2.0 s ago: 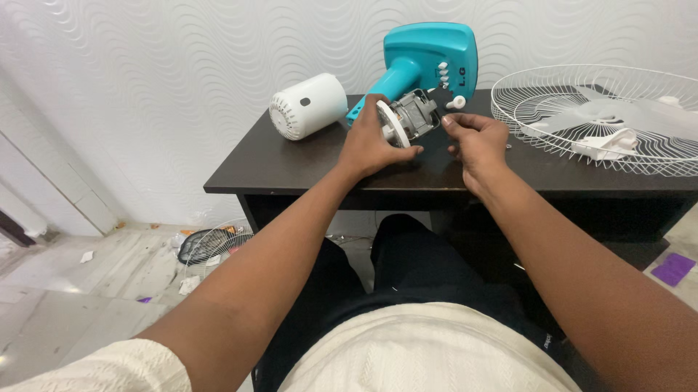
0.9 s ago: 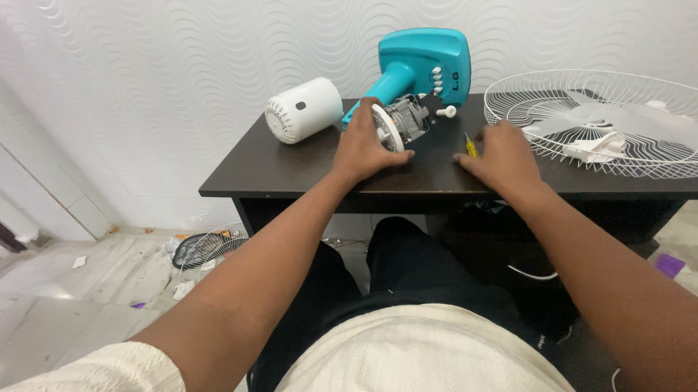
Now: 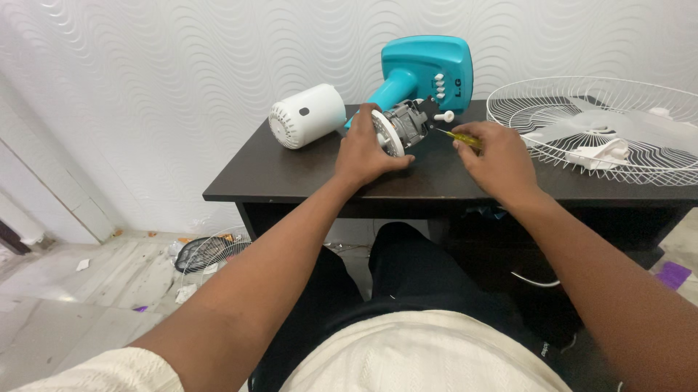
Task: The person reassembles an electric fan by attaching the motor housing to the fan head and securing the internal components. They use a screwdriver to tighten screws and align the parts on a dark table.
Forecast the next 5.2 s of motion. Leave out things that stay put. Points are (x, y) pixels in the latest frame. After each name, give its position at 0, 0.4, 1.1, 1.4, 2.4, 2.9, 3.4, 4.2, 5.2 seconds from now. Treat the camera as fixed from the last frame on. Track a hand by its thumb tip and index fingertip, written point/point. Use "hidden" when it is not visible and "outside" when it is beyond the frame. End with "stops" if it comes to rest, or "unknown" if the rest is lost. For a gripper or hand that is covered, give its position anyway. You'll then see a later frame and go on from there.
yellow screwdriver: (462, 137) (459, 136) (459, 140) (459, 138) (456, 133) (455, 131) (448, 130) (454, 132) (447, 131)
right hand: (455, 144)/(455, 133) (451, 141)/(453, 131) (450, 139)/(459, 137) (449, 140)/(463, 137) (453, 136)/(473, 142) (450, 133)/(471, 139) stops

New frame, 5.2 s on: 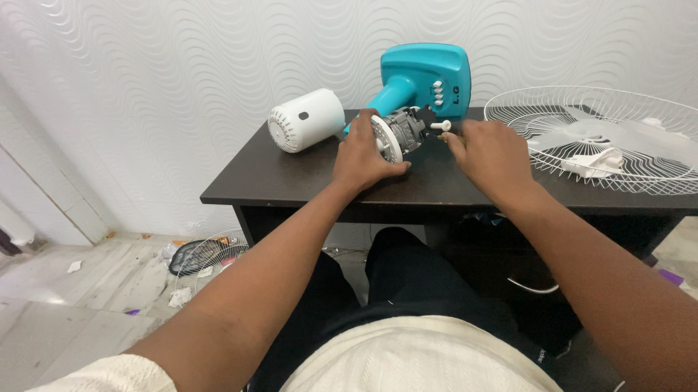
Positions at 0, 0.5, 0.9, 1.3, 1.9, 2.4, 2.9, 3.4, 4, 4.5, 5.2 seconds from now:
yellow screwdriver: (446, 137) (450, 140) (446, 137) (449, 137) (458, 110) (455, 109) (455, 109) (457, 111) (449, 114) (444, 109) (442, 104)
right hand: (447, 140)/(468, 142) (445, 150)/(463, 134) (444, 140)/(465, 145) (445, 139)/(463, 140) (463, 110)/(465, 104) (456, 109)/(460, 105) (459, 109)/(462, 105) (460, 112)/(461, 107) (457, 109)/(472, 125) (447, 105)/(466, 114) (447, 102)/(469, 108)

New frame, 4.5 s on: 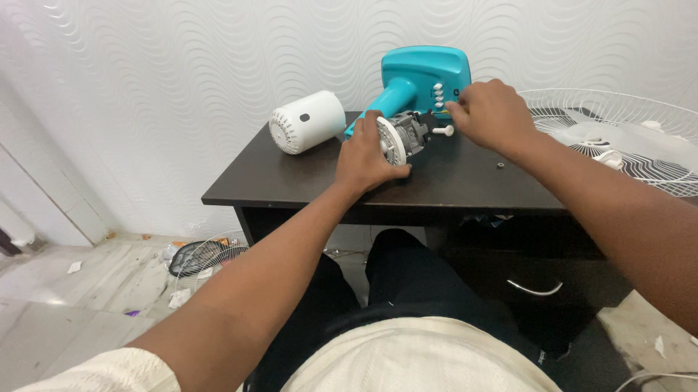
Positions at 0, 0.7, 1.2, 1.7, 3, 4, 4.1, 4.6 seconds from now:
fan motor with white front plate: (407, 135) (406, 133) (406, 133) (409, 134) (407, 149) stops
yellow screwdriver: (445, 110) (444, 106) (440, 104) (444, 115) (450, 135) stops
left hand: (406, 168)/(379, 114) (408, 167)/(379, 112) (405, 167)/(377, 112) (405, 168)/(380, 111) (430, 146)/(428, 134) stops
right hand: (449, 107)/(467, 115) (449, 104)/(470, 110) (442, 100)/(468, 108) (450, 117)/(473, 119) (453, 134)/(464, 139) (455, 134)/(459, 153) (451, 130)/(450, 148) (453, 135)/(461, 153)

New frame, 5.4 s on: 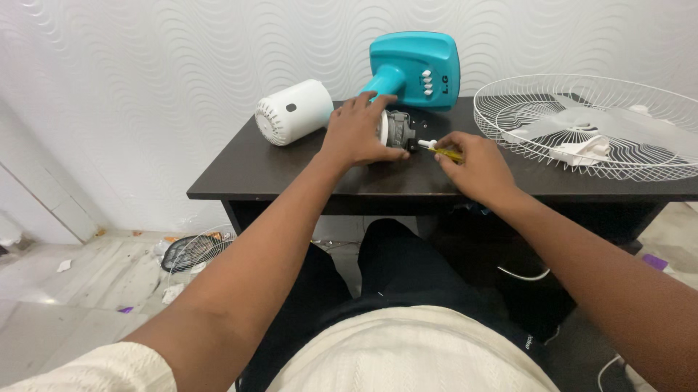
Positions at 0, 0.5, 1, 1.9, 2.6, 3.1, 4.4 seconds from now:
yellow screwdriver: (447, 152) (442, 155) (435, 154) (439, 157) (443, 156) (441, 157) (469, 144)
left hand: (405, 159)/(392, 97) (386, 163)/(393, 107) (384, 162)/(392, 112) (388, 165)/(394, 115) (387, 165)/(393, 114) (387, 164)/(392, 115) (321, 98)/(300, 73)
right hand: (437, 156)/(439, 145) (433, 157)/(437, 149) (431, 155)/(436, 153) (434, 159)/(440, 155) (438, 155)/(447, 152) (440, 163)/(448, 149) (472, 148)/(480, 138)

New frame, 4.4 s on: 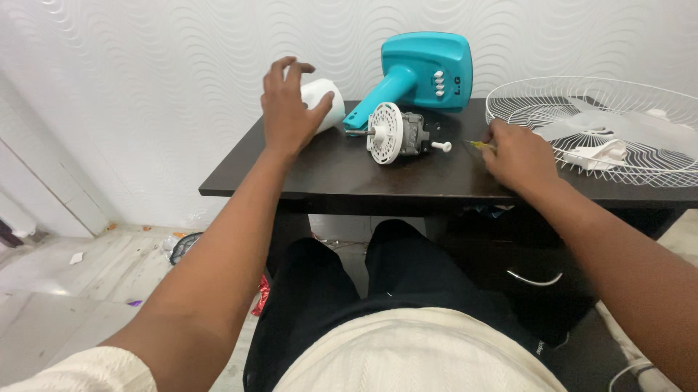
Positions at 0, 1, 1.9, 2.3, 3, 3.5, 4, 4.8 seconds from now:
fan motor with white front plate: (406, 134) (414, 135) (430, 141) (432, 139) (419, 137) (399, 125) (396, 121) (410, 127)
white cylindrical motor housing: (321, 106) (321, 106) (321, 106) (321, 106) (321, 106) (321, 106) (321, 106) (307, 108)
left hand: (330, 96)/(309, 71) (378, 133)/(382, 116) (378, 145)/(378, 127) (393, 171)/(395, 163) (378, 132)/(379, 128) (393, 143)/(388, 118) (390, 145)/(382, 118) (316, 146)/(290, 89)
right hand: (483, 150)/(491, 139) (428, 151)/(443, 146) (458, 120)/(447, 110) (462, 100)/(475, 122) (422, 133)/(449, 109) (414, 157)/(408, 81) (395, 149)/(421, 93) (416, 122)/(436, 90)

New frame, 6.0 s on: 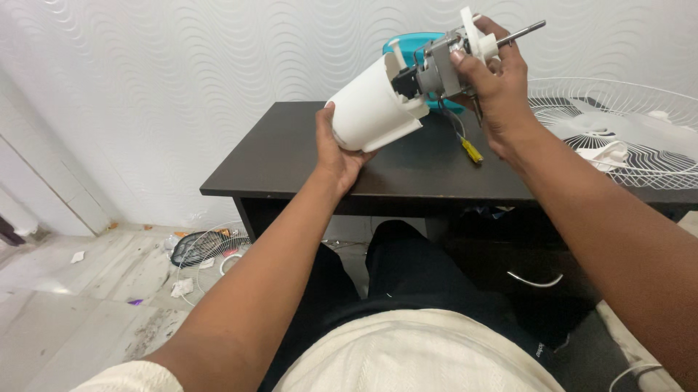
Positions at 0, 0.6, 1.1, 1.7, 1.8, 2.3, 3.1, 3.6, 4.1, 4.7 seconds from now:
fan motor with white front plate: (445, 65) (441, 84) (448, 88) (447, 89) (448, 89) (437, 87) (431, 96) (453, 91) (464, 97) (428, 82)
white cylindrical motor housing: (371, 106) (362, 109) (363, 109) (378, 115) (393, 109) (404, 114) (388, 112) (410, 113) (420, 121) (408, 123)
left hand: (329, 105)/(353, 103) (320, 110)/(337, 104) (316, 111)/(333, 107) (341, 108)/(352, 95) (352, 111)/(358, 95) (371, 102)/(385, 111) (371, 113)/(371, 105) (400, 133)/(381, 102) (409, 147)/(396, 111) (409, 163)/(389, 105)
right hand: (455, 62)/(478, 21) (455, 85)/(471, 38) (462, 88)/(471, 48) (460, 90)/(469, 49) (459, 91)/(469, 48) (421, 130)/(442, 59) (411, 134)/(436, 62) (438, 120)/(448, 71) (455, 119)/(454, 76) (414, 116)/(418, 66)

